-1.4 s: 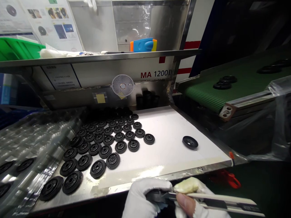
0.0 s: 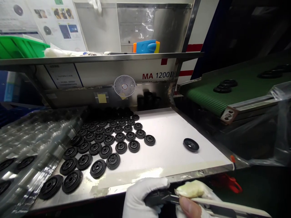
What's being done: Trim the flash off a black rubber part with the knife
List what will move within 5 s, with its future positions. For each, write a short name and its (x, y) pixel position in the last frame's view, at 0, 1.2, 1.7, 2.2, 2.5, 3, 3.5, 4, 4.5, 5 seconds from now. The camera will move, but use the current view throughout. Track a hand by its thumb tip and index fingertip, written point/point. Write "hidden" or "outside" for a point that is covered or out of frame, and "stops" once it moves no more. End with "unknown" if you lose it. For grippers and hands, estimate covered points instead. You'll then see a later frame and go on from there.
utility knife: hidden (230, 158) (199, 136) (195, 176) outside (161, 185) (158, 178) (158, 179) (161, 177) (161, 180)
black round rubber part: (191, 144) (191, 144) (197, 144) (165, 209) outside (153, 181) (149, 178) (149, 177) (151, 176) (152, 179)

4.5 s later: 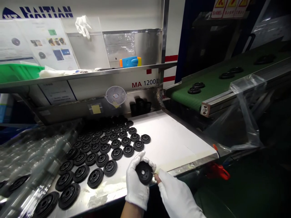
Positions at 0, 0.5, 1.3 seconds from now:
utility knife: (155, 174) (155, 177) (151, 184)
right hand: (159, 177)/(157, 182) (158, 179)/(156, 185) (155, 184)/(153, 189)

